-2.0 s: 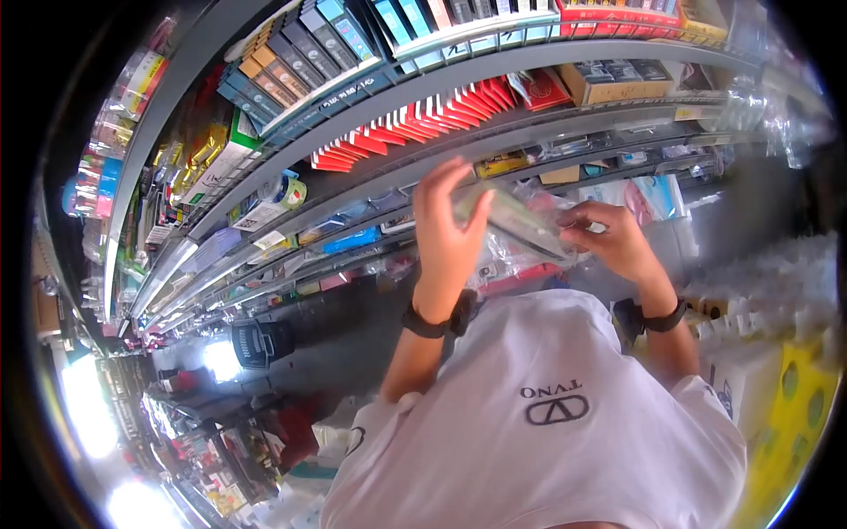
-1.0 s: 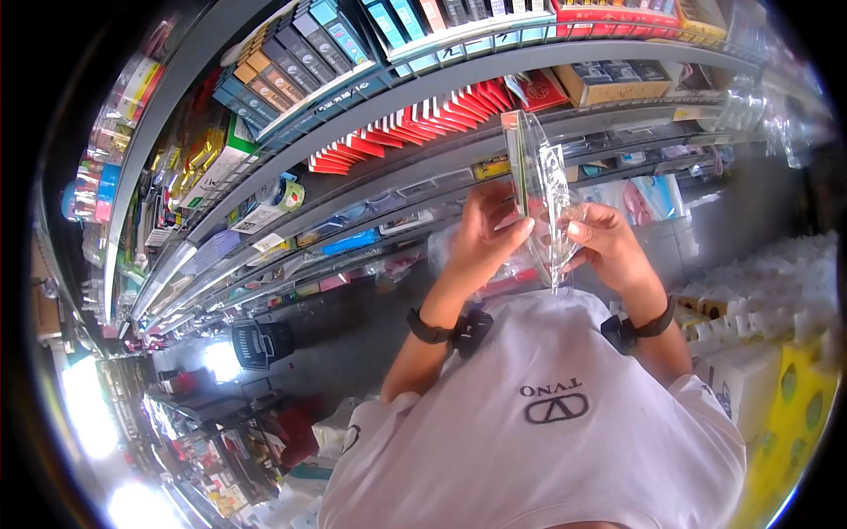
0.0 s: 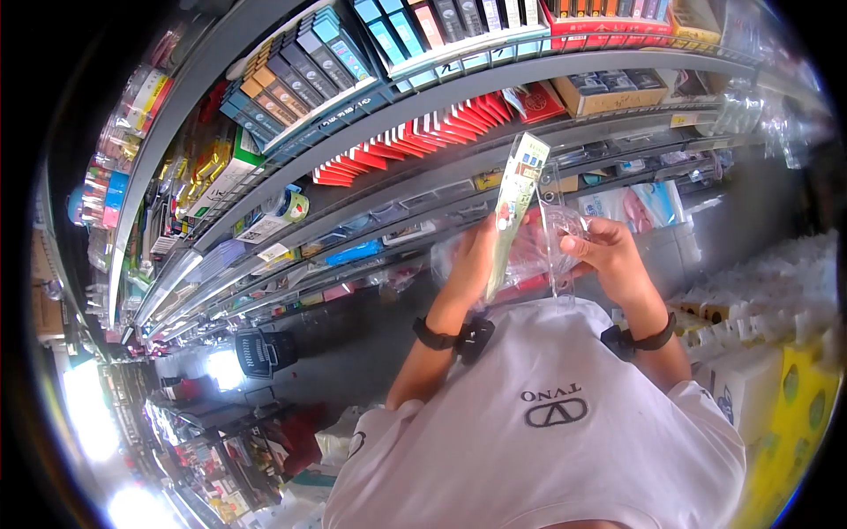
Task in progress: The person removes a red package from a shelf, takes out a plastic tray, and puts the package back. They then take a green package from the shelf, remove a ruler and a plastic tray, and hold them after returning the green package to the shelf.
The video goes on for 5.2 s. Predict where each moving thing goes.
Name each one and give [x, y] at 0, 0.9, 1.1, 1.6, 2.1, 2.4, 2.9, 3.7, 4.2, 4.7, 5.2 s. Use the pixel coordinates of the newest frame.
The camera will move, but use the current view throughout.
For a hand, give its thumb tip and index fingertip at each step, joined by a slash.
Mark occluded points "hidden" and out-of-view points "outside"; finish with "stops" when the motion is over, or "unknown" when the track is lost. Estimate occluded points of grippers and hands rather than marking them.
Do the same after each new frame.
green ruler-set package: [513, 209] [527, 189] [533, 191] [545, 197] [545, 207] [533, 193] [520, 186] [528, 189] [533, 195] stops
clear plastic ruler: [556, 231] [572, 220] [573, 220] [586, 201] [591, 180] [579, 193] [559, 191] [562, 194] hidden hidden hidden
left hand: [493, 214]/[516, 207] [530, 228]/[509, 223] [526, 227]/[511, 224] [538, 230]/[514, 206] [556, 253]/[526, 201] [555, 239]/[510, 187] [554, 227]/[502, 180] [550, 232]/[504, 179] [554, 240]/[513, 186] [537, 234]/[524, 207] [536, 234]/[520, 191]
right hand: [565, 242]/[557, 233] [582, 212]/[568, 212] [583, 203]/[568, 201] [586, 193]/[584, 193] [586, 199]/[594, 190] [576, 207]/[587, 190] [560, 211]/[570, 193] [560, 217]/[574, 194] [559, 218]/[571, 191] [548, 220]/[557, 205] [553, 240]/[554, 214]

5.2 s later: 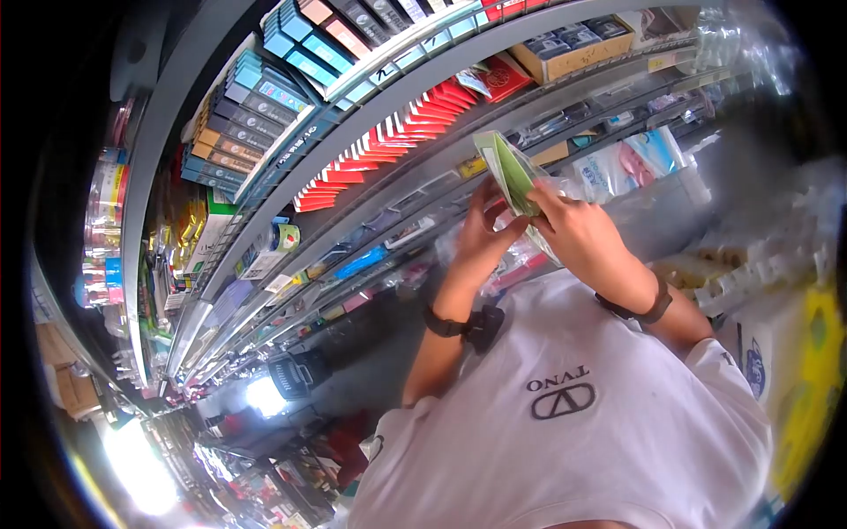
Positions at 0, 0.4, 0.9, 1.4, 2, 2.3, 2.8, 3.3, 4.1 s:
green ruler-set package: [511, 179] [514, 171] [515, 168] [513, 174] [516, 202] [541, 189] [530, 203] [511, 199] [559, 240]
left hand: [522, 219]/[497, 176] [523, 211]/[496, 170] [527, 212]/[502, 168] [530, 216]/[492, 172] [511, 219]/[513, 182] [531, 219]/[520, 171] [541, 207]/[535, 196] [535, 217]/[526, 205] [551, 243]/[555, 217]
right hand: [541, 222]/[536, 195] [551, 233]/[537, 190] [552, 229]/[538, 192] [558, 242]/[537, 225] [562, 222]/[570, 192] [582, 214]/[581, 193] [587, 203]/[582, 184] [559, 217]/[560, 197] [566, 225]/[569, 214]

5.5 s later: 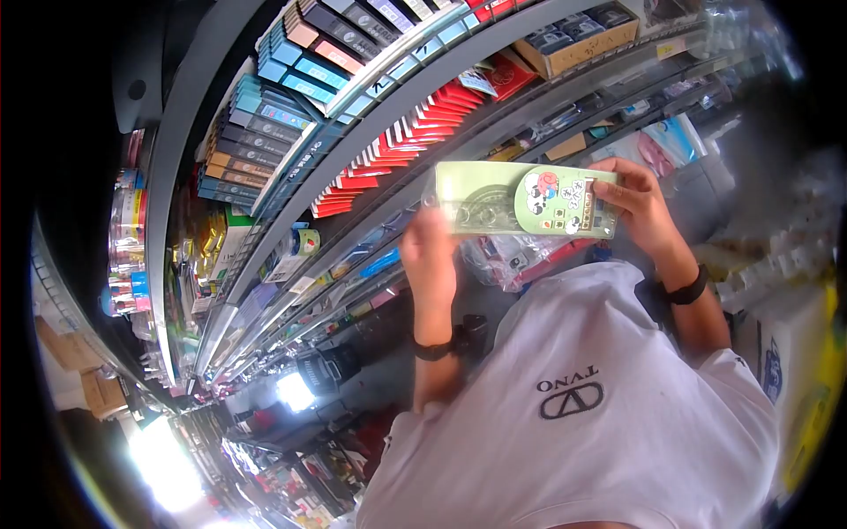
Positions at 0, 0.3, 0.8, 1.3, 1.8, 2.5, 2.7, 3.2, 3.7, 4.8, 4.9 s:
green ruler-set package: [525, 200] [523, 195] [516, 182] [504, 191] [503, 187] [552, 188] [547, 162] [577, 106] [515, 67] [486, 76] [487, 76]
left hand: [437, 213]/[445, 193] [459, 208]/[463, 195] [448, 206]/[451, 185] [446, 215]/[455, 194] [438, 214]/[450, 202] [506, 212]/[507, 185] [487, 183]/[492, 164] [464, 111]/[451, 94] [494, 94]/[455, 62] [497, 100]/[450, 62] [495, 97]/[447, 62]
right hand: [597, 185]/[584, 174] [593, 182]/[583, 169] [576, 186]/[572, 162] [557, 187]/[552, 160] [571, 164]/[573, 176] [577, 152]/[565, 138] [596, 152]/[590, 125] [626, 125]/[618, 116] [537, 88]/[540, 80] [496, 71]/[492, 54] [500, 70]/[496, 53]

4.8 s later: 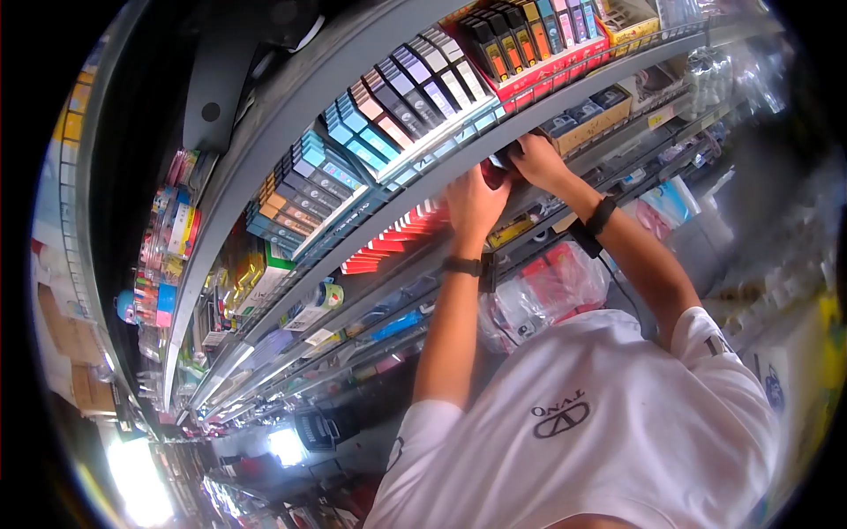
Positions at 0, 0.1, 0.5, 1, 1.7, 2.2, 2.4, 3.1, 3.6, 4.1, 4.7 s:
green ruler-set package: [504, 156] [505, 156] [525, 151] [555, 169] [512, 182] [492, 169] [488, 167] [491, 167] stops
green ruler-set package: hidden hidden hidden hidden hidden hidden hidden [562, 154] [607, 191] [521, 252] [570, 248]
blue cartoon ruler-set package: hidden hidden hidden hidden hidden hidden hidden [557, 167] [602, 203] [552, 240] [485, 288]
left hand: [513, 179]/[477, 143] [512, 175]/[474, 143] [509, 171]/[484, 145] [501, 170]/[479, 151] [502, 178]/[473, 153] [500, 175]/[481, 150] [502, 177]/[478, 150] [506, 172]/[477, 153] [529, 217]/[529, 205] [524, 264]/[524, 252] [487, 293]/[490, 282]
right hand: [513, 151]/[509, 136] [517, 151]/[513, 136] [538, 175]/[537, 145] [579, 208]/[583, 193] [541, 217]/[533, 194] [511, 183]/[501, 162] [518, 167]/[512, 137] [587, 184]/[591, 168] [642, 249]/[648, 239] [575, 303]/[566, 278] [581, 252]/[576, 249]

